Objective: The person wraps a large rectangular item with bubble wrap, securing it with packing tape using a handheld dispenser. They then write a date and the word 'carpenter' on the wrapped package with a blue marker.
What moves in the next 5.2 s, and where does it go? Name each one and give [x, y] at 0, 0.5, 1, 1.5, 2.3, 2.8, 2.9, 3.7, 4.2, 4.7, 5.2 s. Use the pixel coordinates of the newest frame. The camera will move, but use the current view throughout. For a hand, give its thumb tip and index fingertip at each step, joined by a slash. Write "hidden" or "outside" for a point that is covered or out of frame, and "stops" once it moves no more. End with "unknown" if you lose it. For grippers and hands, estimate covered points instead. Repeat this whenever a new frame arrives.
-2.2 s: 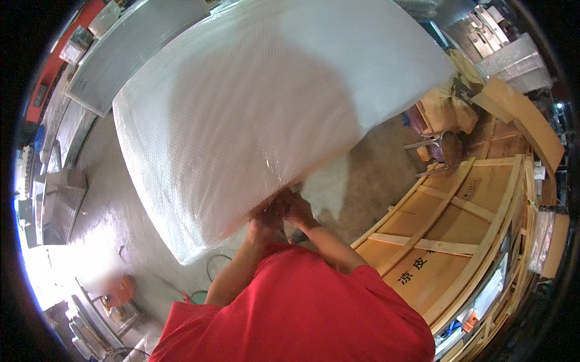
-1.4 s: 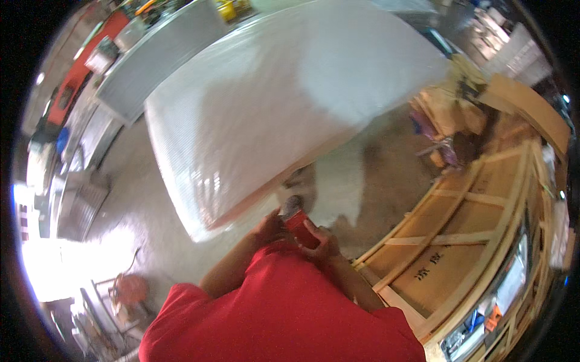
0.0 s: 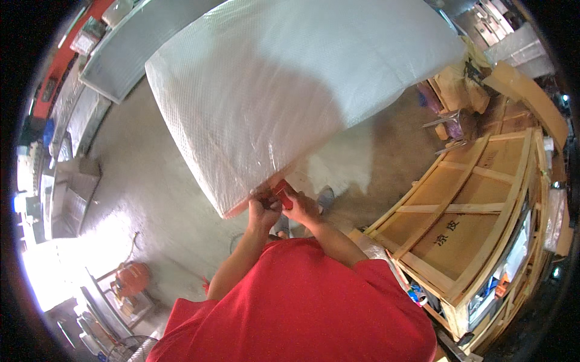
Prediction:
red packing tape dispenser: [282, 195] [279, 189] [301, 190] [409, 133] [465, 81] [452, 69] [450, 69] [436, 79] [425, 89] [389, 105] [341, 141]
left hand: [261, 187]/[265, 183] [282, 193]/[284, 188] [278, 177]/[272, 173] [390, 126]/[387, 135] [450, 69]/[448, 72] [421, 37]/[418, 35] [418, 36]/[414, 35] [442, 54]/[456, 51] [425, 69]/[432, 51] [417, 58]/[431, 45] [378, 101]/[384, 96]
right hand: [284, 209]/[286, 186] [275, 200]/[275, 184] [298, 203]/[302, 188] [407, 150]/[417, 128] [465, 89]/[466, 80] [455, 68]/[448, 65] [454, 69]/[446, 67] [440, 82]/[434, 80] [428, 90]/[423, 83] [391, 108]/[389, 97] [340, 147]/[342, 130]

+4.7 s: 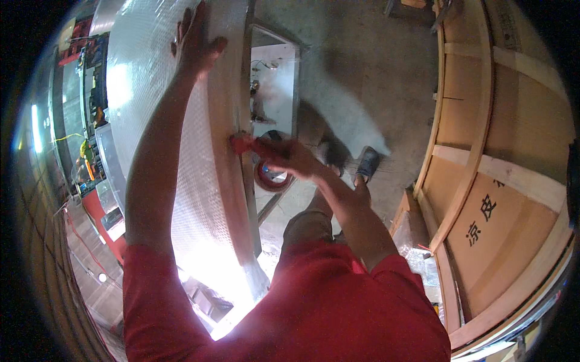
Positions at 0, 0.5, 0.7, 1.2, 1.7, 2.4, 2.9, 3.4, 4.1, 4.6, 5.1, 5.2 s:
red packing tape dispenser: [266, 160] [268, 238] [268, 229] [274, 272] [274, 302] [312, 278] [299, 270] [259, 246] [302, 32] outside outside outside
left hand: [224, 39]/[201, 5] [242, 202]/[242, 182] [246, 217]/[242, 202] [263, 265]/[257, 255] [265, 294]/[266, 285] [273, 286]/[271, 277] [240, 266]/[238, 263] [209, 221]/[223, 209] [271, 14]/[276, 27] outside outside outside
right hand: [268, 168]/[259, 143] [270, 246]/[262, 226] [274, 238]/[268, 223] [277, 279]/[270, 264] [273, 308]/[269, 297] [311, 284]/[320, 270] [296, 279]/[305, 260] [269, 267]/[260, 235] [333, 65]/[307, 18] outside outside outside

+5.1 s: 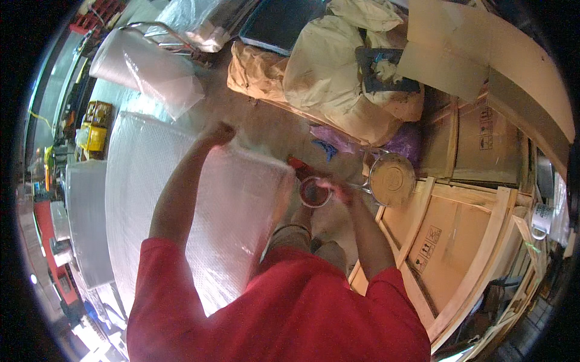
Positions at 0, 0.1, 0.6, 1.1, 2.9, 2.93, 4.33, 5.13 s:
red packing tape dispenser: [310, 181] [305, 197] [308, 194] [270, 270] outside outside [161, 325] [128, 297]
left hand: [232, 136]/[231, 134] [210, 145]/[210, 134] outside [192, 345]/[185, 342] [189, 355]/[189, 347] [184, 353]/[184, 346] [128, 306]/[133, 309] [130, 306]/[135, 312]
right hand: [319, 184]/[313, 181] [315, 203]/[313, 192] [320, 193]/[312, 187] [281, 278]/[276, 272] outside/[221, 360] outside/[222, 360] [158, 328]/[167, 327] [124, 296]/[134, 300]

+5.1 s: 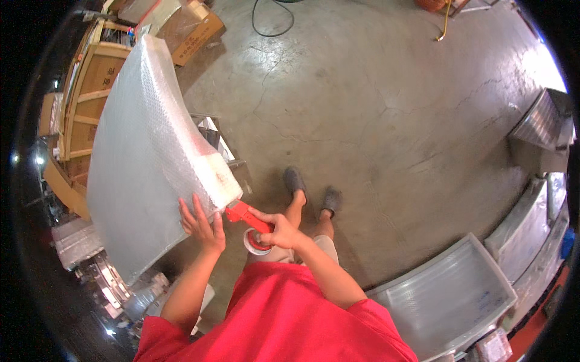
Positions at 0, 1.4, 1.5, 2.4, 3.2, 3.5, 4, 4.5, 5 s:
red packing tape dispenser: [253, 227] [248, 212] [220, 228] [175, 250] [167, 248] [170, 245] [149, 264] [152, 265] [145, 275]
left hand: [218, 215]/[193, 197] [137, 243]/[130, 231] [139, 247]/[132, 234] [140, 241]/[133, 228] [188, 197]/[191, 183] [204, 263]/[211, 250] [115, 258]/[112, 248] [126, 260]/[121, 251] [124, 261]/[120, 251]
right hand: [260, 238]/[251, 209] [245, 227]/[254, 207] [219, 238]/[226, 222] [174, 256]/[182, 245] [165, 254]/[172, 239] [168, 250]/[174, 238] [150, 268]/[152, 257] [151, 271]/[153, 260] [146, 280]/[145, 270]

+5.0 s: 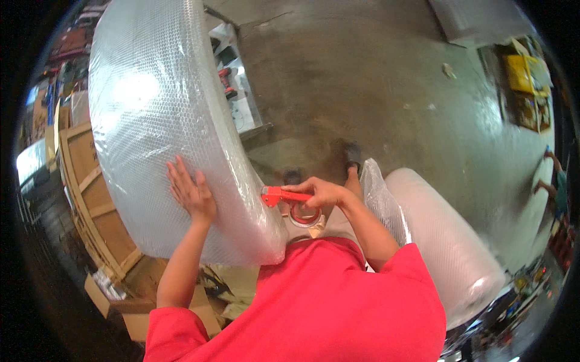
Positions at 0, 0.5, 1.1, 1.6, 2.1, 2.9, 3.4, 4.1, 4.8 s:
red packing tape dispenser: [295, 203] [284, 266] [274, 235] [193, 246] [197, 240] [210, 262] [207, 268] [215, 253] [206, 251]
left hand: [200, 171]/[176, 158] [204, 153]/[180, 138] [168, 195]/[178, 154] [130, 206]/[123, 190] [140, 207]/[133, 190] [204, 261]/[202, 248] [209, 238]/[210, 231] [210, 239]/[213, 235] [196, 243]/[195, 241]
right hand: [310, 209]/[285, 192] [288, 273]/[283, 253] [269, 245]/[278, 231] [191, 255]/[200, 241] [197, 249]/[203, 238] [209, 268]/[215, 260] [203, 274]/[215, 264] [217, 257]/[221, 251] [205, 255]/[212, 245]

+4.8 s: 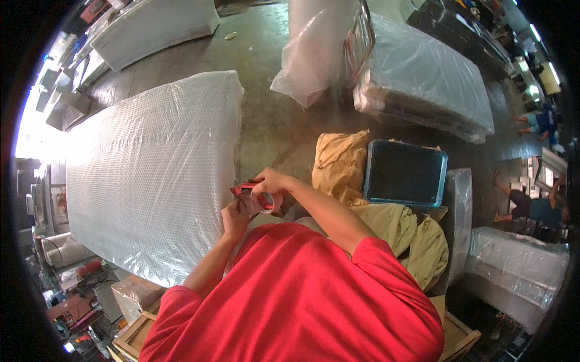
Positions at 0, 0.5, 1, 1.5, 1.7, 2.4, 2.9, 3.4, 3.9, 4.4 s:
red packing tape dispenser: [256, 195] [246, 191] [305, 212] [346, 227] [334, 225] [348, 241] [352, 205] [347, 201] [361, 248] [359, 264]
left hand: [242, 202]/[242, 205] [253, 221]/[251, 224] [239, 200]/[232, 202] [242, 160]/[235, 166] [232, 171]/[230, 177] [251, 159]/[246, 156] [245, 204]/[239, 203] [326, 197]/[330, 193] [349, 234]/[350, 229] [366, 230]/[359, 235]
right hand: [254, 192]/[253, 187] [241, 189]/[244, 187] [310, 215]/[299, 199] [351, 232]/[349, 211] [340, 230]/[338, 209] [351, 243]/[356, 224] [352, 214]/[364, 200] [335, 217]/[356, 196] [353, 260]/[368, 253] [361, 281]/[375, 262]

